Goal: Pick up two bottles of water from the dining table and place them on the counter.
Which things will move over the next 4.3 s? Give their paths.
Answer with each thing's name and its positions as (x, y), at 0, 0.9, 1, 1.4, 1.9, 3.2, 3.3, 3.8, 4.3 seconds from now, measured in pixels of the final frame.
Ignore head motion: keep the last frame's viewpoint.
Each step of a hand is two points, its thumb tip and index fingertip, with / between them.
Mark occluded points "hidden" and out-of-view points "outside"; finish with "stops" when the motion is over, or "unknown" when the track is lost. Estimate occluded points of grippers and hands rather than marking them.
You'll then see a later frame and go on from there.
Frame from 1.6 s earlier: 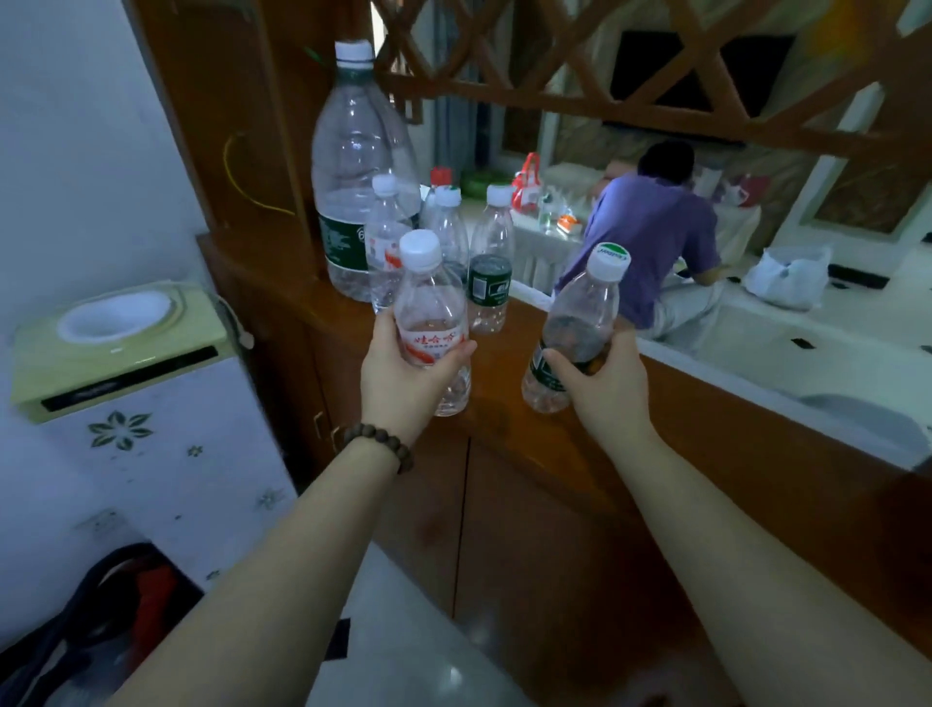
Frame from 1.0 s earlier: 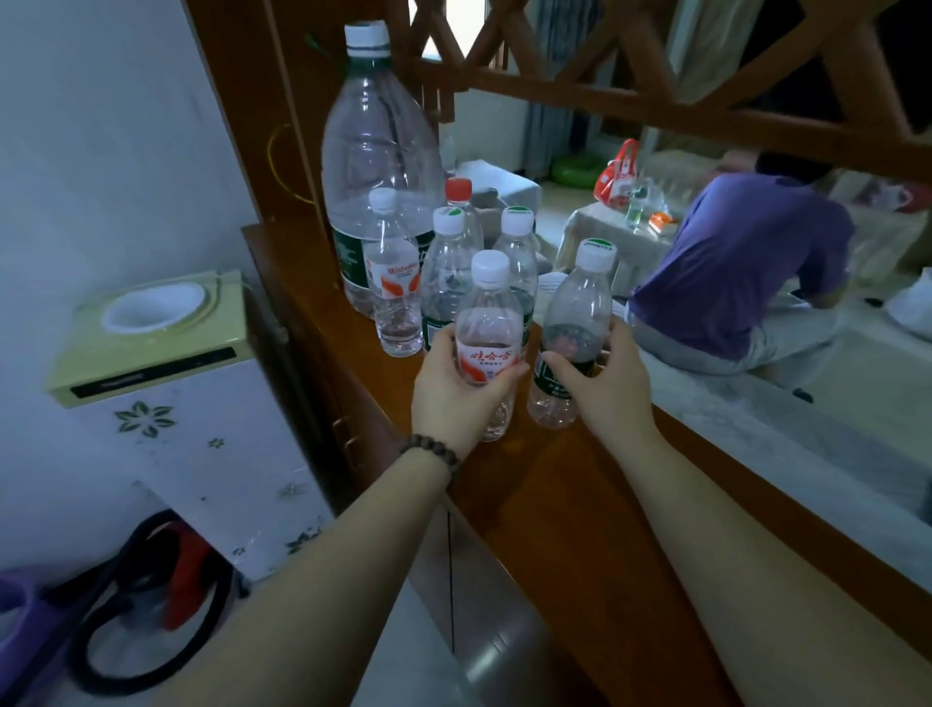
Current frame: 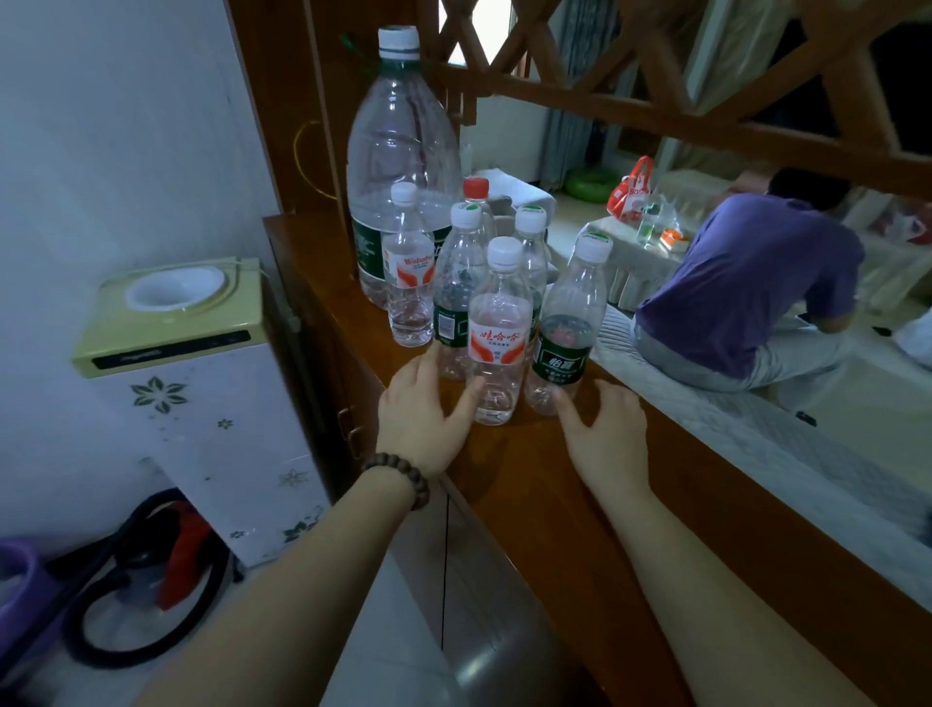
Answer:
left hand: (480, 375)/(436, 334) outside unknown
right hand: (554, 387)/(598, 374) outside outside unknown

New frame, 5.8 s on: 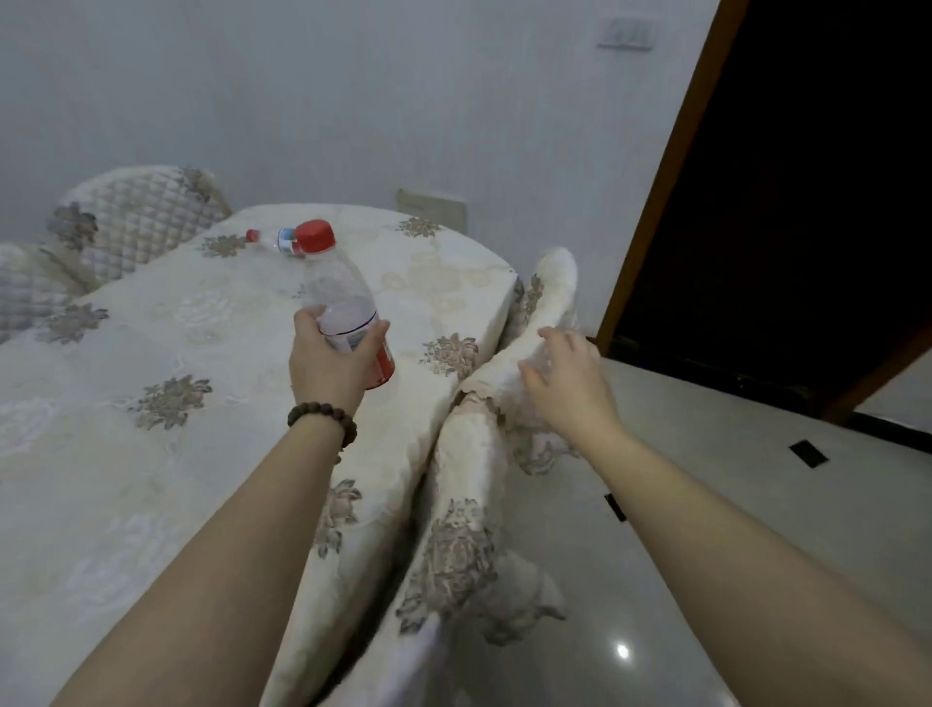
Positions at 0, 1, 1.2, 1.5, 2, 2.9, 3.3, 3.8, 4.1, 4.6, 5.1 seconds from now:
red-capped bottle with red and white label: (344, 309) (494, 220) (481, 180) (443, 183) (371, 196) (296, 251) (323, 231) (569, 292) (779, 366) outside outside
red-capped bottle with landscape picture label: (280, 241) (280, 241) (280, 241) (280, 241) (280, 241) (292, 242) (289, 207) (451, 270) (636, 349) (926, 582) outside
left hand: (383, 320)/(333, 312) (520, 216)/(475, 219) (505, 180)/(463, 185) (462, 176)/(427, 184) (387, 186)/(362, 204) (310, 239)/(284, 257) (331, 215)/(313, 236) (545, 265)/(582, 300) (748, 341)/(817, 377) outside outside
right hand: (525, 356)/(540, 328) (615, 238)/(611, 221) (579, 197)/(574, 182) (502, 170)/(493, 158) (393, 181)/(377, 174) (288, 243)/(281, 220) (304, 207)/(277, 186) (493, 256)/(439, 258) (666, 323)/(621, 337) outside/(924, 581) outside

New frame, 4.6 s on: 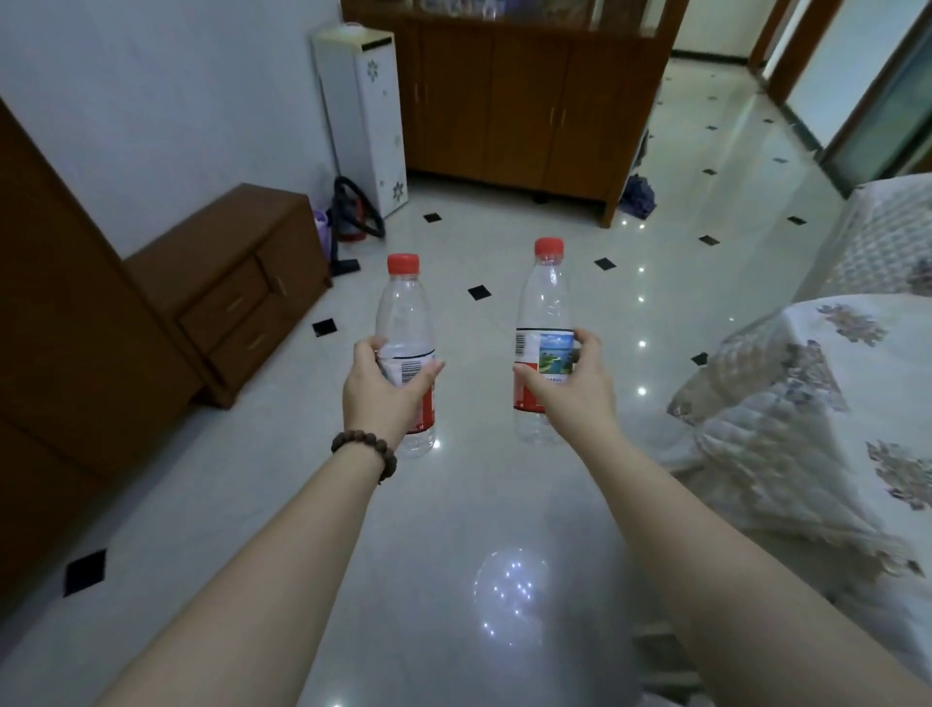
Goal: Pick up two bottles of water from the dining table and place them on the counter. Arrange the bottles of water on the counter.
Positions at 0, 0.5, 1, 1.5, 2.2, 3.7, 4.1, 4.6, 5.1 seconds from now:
red-capped bottle with red and white label: (406, 357) (446, 253) (491, 148) (488, 101) (522, 66) outside stops
red-capped bottle with landscape picture label: (543, 344) (541, 263) (544, 149) (529, 101) (560, 66) outside stops
left hand: (438, 357)/(390, 339) (468, 248)/(436, 238) (509, 137)/(483, 132) (501, 90)/(483, 88) (534, 56)/(519, 56) outside outside outside outside
right hand: (520, 363)/(564, 329) (519, 270)/(554, 252) (530, 150)/(556, 139) (518, 100)/(539, 92) (551, 64)/(567, 59) outside (525, 1)/outside outside outside

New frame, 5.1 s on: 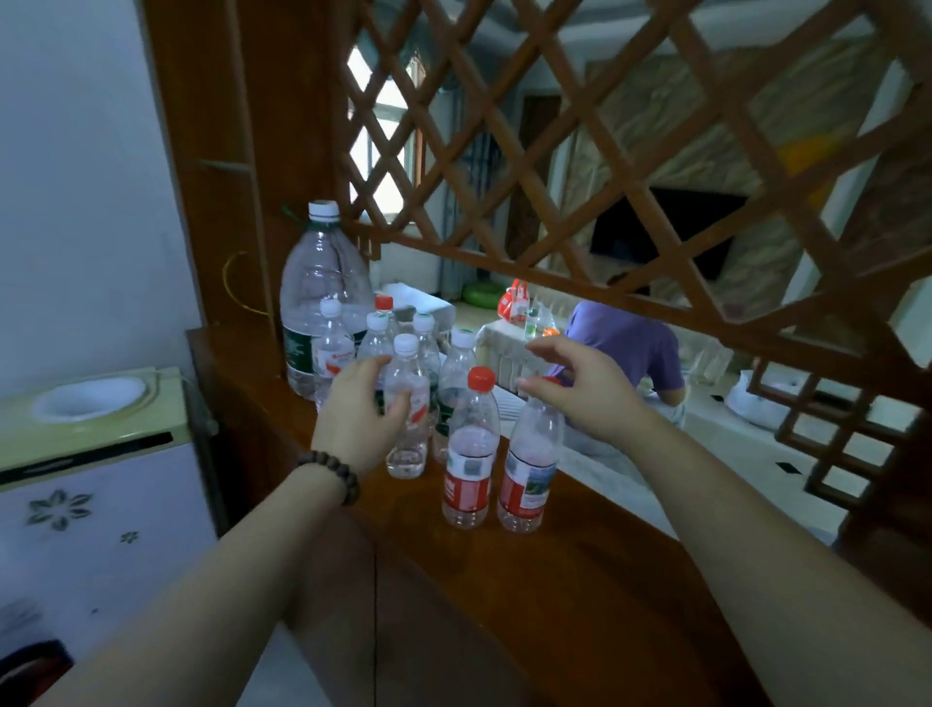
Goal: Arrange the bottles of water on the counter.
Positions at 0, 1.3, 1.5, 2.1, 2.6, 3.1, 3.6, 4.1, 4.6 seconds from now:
white-capped bottle with red and white label: (408, 407) (408, 407) (408, 407) (408, 407) (408, 407) (408, 407) (410, 410) (392, 398) (396, 391)
small bottle with green label: (454, 389) (454, 389) (454, 389) (454, 389) (454, 389) (454, 389) (456, 397) (432, 379) (430, 377)
small bottle with green label: (376, 350) (354, 373) stops
small bottle with green label: (427, 357) (427, 357) (427, 357) (413, 370) (394, 359) (403, 337) stops
left hand: (409, 385)/(389, 351) (349, 389)/(336, 370) (343, 368)/(324, 350) (391, 312)/(405, 299) (384, 304)/(398, 294) (385, 284)/(396, 262) (413, 369)/(428, 338) (401, 345)/(404, 321) (405, 349)/(410, 312)
right hand: (515, 380)/(524, 343) (350, 334)/(349, 322) (348, 337)/(346, 318) (411, 336)/(416, 326) (386, 322)/(393, 312) (403, 307)/(413, 284) (461, 354)/(460, 330) (432, 335)/(429, 319) (431, 338)/(421, 311)

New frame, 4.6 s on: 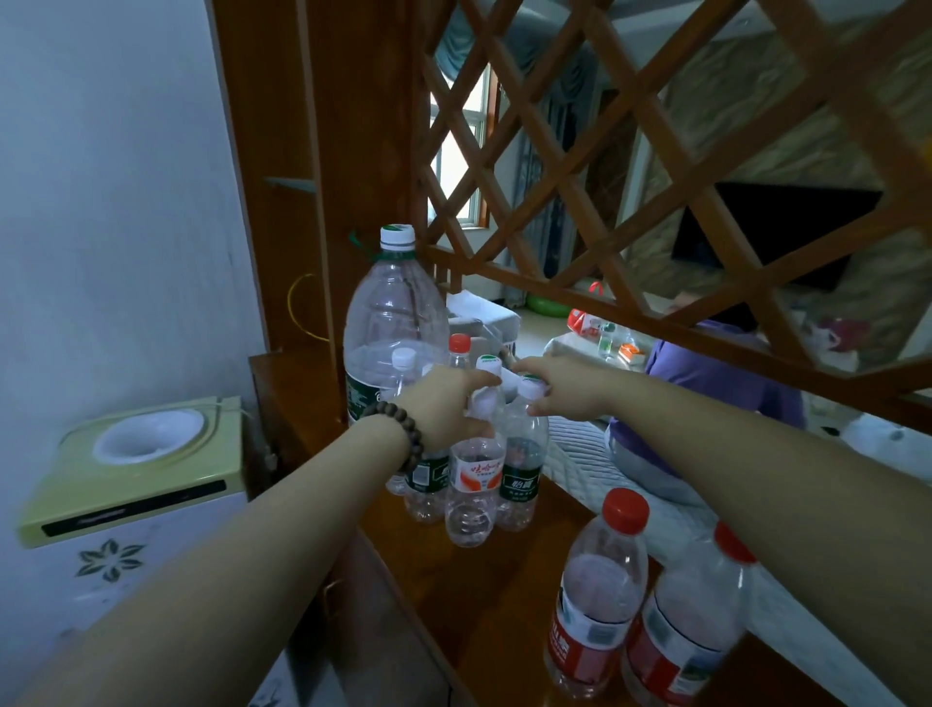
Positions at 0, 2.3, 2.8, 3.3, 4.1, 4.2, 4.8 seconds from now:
white-capped bottle with red and white label: (475, 469) (457, 445) (457, 445) (457, 445) (455, 477) (455, 478) (472, 520)
small bottle with green label: (520, 455) (524, 431) (524, 431) (524, 431) (519, 433) (517, 435) (524, 443)
red-capped bottle with red and white label: (597, 595) hidden hidden (492, 512) stops
red-capped bottle with landscape picture label: (689, 624) hidden hidden (553, 506) stops

